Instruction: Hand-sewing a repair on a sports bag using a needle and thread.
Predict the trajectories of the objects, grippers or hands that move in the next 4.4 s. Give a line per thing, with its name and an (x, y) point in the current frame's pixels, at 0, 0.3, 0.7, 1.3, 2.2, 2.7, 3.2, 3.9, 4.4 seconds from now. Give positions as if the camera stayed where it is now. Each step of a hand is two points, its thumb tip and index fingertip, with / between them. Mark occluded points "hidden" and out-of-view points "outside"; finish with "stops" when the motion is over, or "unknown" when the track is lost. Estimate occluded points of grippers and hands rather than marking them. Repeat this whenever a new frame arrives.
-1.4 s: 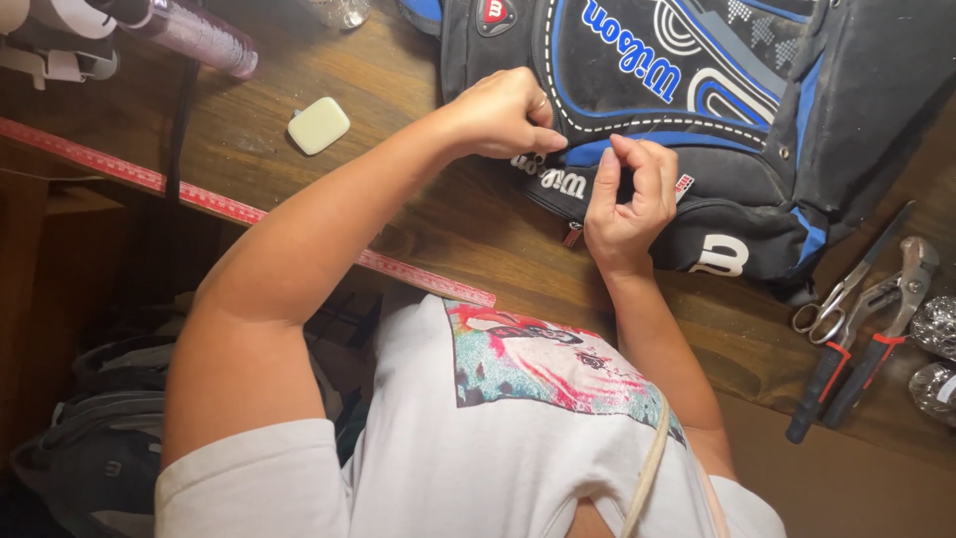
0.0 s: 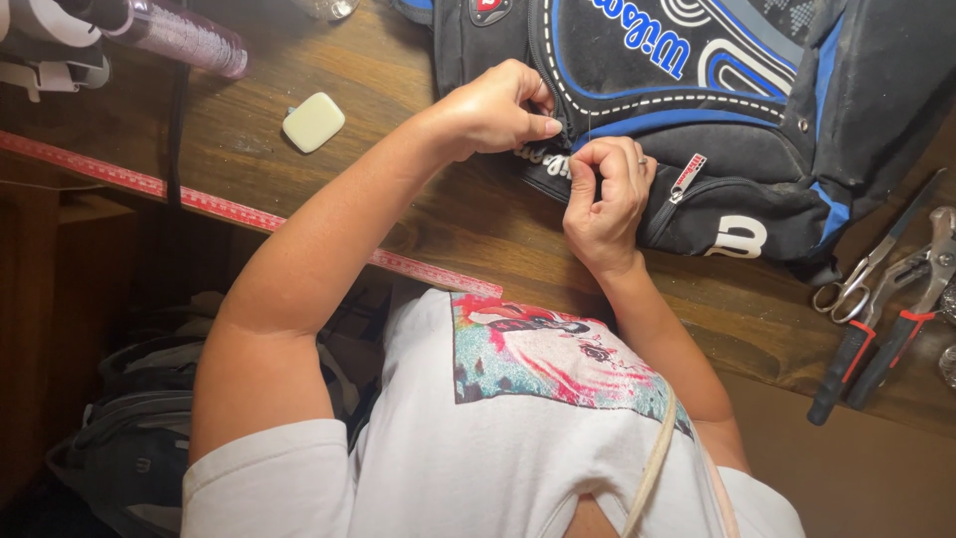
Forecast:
sewing needle with dark thread: (574, 157) (583, 178) (575, 159) (574, 157) (571, 155) (564, 153) (566, 152) (562, 153) (561, 146)
right hand: (583, 159)/(580, 169) (587, 178)/(610, 146) (579, 167)/(582, 165) (580, 163)/(578, 164) (577, 158)/(576, 162) (567, 160)/(567, 164) (564, 162)/(567, 168) (556, 161)/(566, 164) (552, 150)/(570, 155)

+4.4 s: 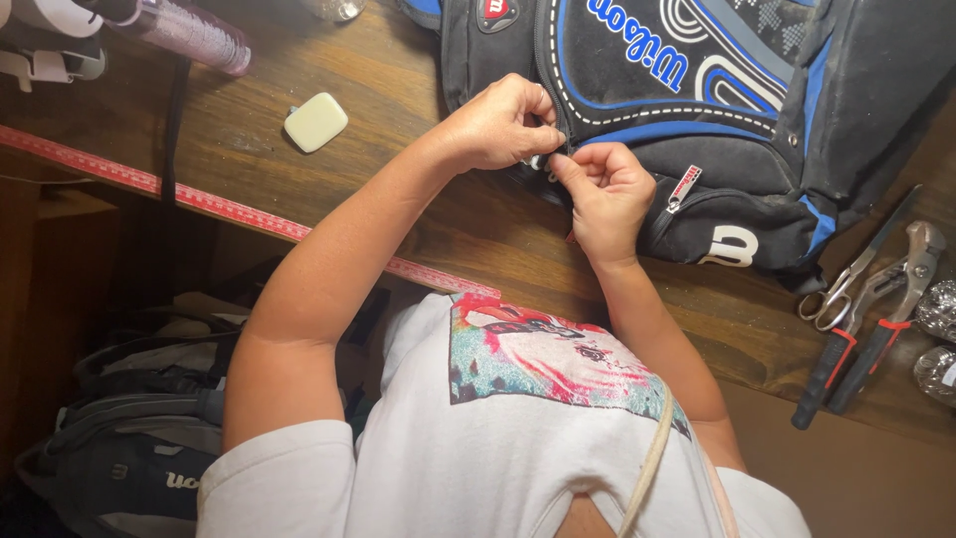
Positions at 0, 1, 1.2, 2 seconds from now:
sewing needle with dark thread: (565, 151) (554, 115) (543, 115) (726, 94)
right hand: (555, 155)/(573, 161) (560, 115)/(564, 128) (548, 110)/(567, 120) (734, 70)/(784, 39)

